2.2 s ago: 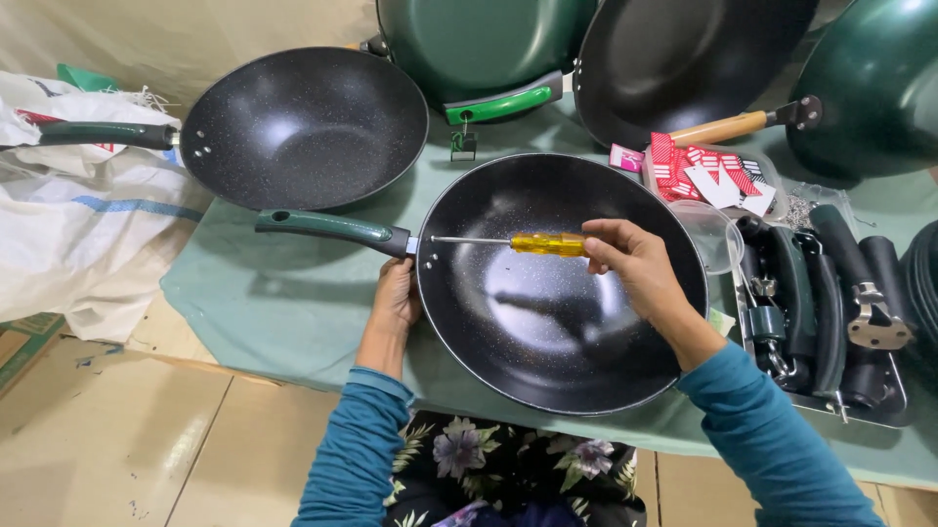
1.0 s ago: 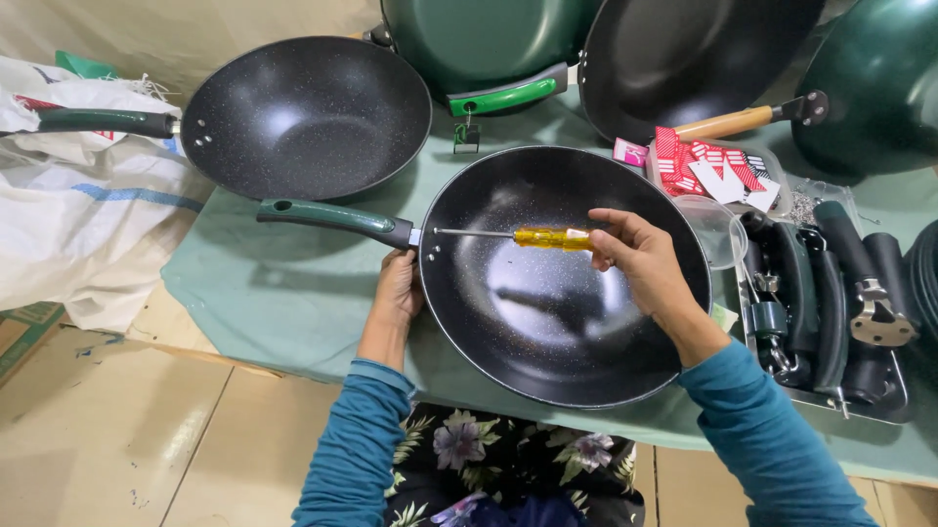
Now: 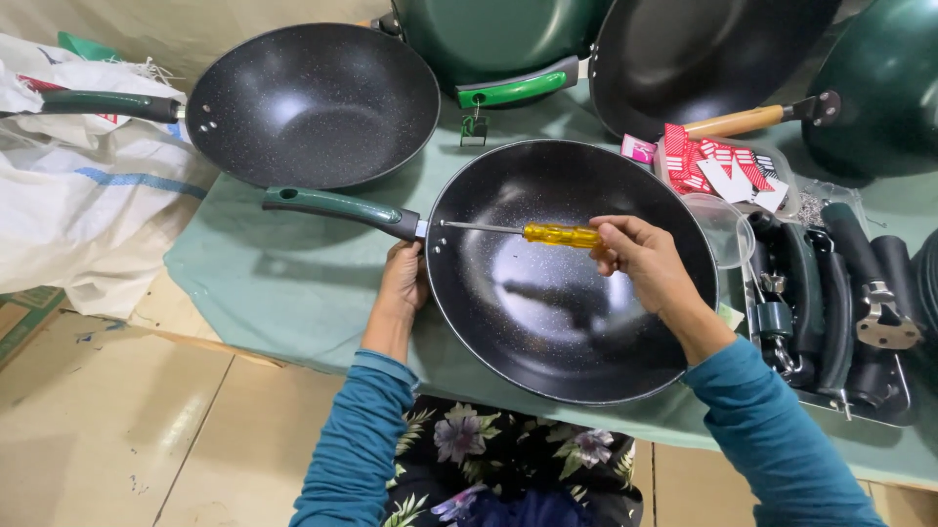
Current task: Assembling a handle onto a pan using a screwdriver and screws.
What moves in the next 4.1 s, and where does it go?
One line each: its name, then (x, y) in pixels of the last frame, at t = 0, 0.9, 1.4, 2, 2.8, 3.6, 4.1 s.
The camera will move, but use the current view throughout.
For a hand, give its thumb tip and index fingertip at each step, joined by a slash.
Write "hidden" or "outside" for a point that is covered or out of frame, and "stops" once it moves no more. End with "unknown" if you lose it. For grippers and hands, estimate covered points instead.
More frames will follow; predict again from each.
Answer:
right hand: (600, 228)/(594, 222) (597, 238)/(598, 217) (598, 233)/(595, 218) (595, 237)/(597, 218) (595, 240)/(596, 225) (597, 238)/(592, 223) (590, 246)/(591, 226)

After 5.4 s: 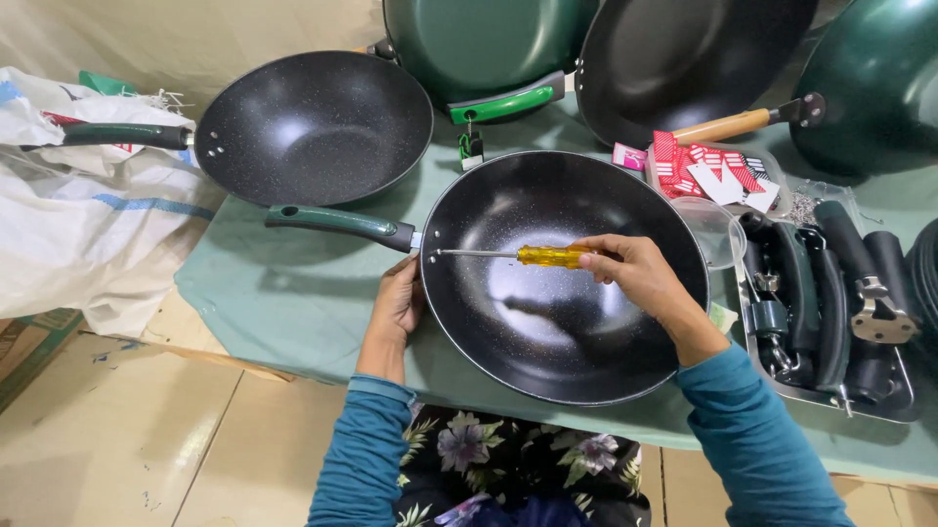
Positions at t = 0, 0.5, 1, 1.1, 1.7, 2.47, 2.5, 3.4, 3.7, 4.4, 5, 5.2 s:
right hand: (581, 259)/(578, 246) (587, 261)/(580, 233) (588, 260)/(586, 239) (586, 265)/(585, 237) (586, 259)/(582, 237) (589, 258)/(581, 238) (589, 258)/(582, 238) (590, 252)/(589, 231) (586, 253)/(587, 236) (585, 267)/(581, 248) (589, 251)/(583, 242) (590, 254)/(587, 228)

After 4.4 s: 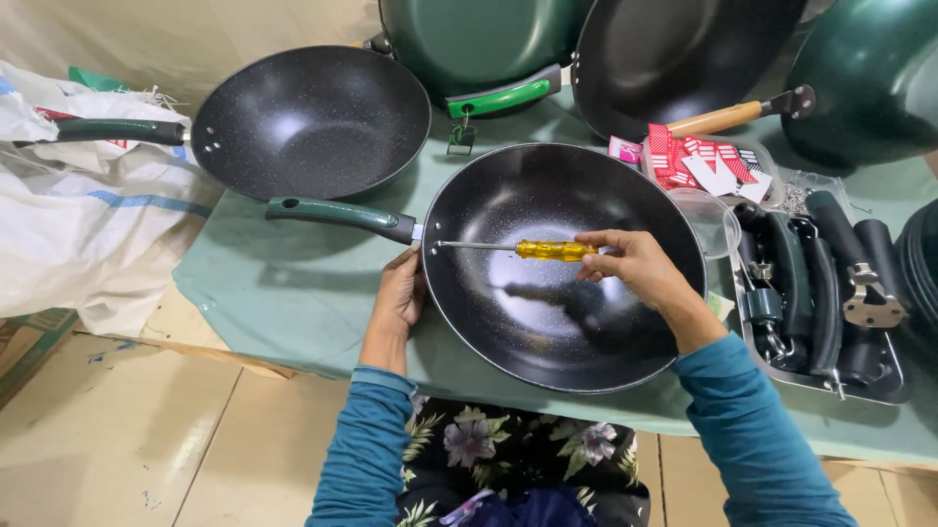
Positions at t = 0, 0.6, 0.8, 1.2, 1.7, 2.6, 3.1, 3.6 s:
right hand: (583, 259)/(579, 241) (586, 243)/(580, 235) (588, 246)/(585, 221) (586, 241)/(584, 226) (588, 236)/(583, 228) (585, 241)/(581, 226) (589, 231)/(582, 233) (587, 241)/(586, 221)

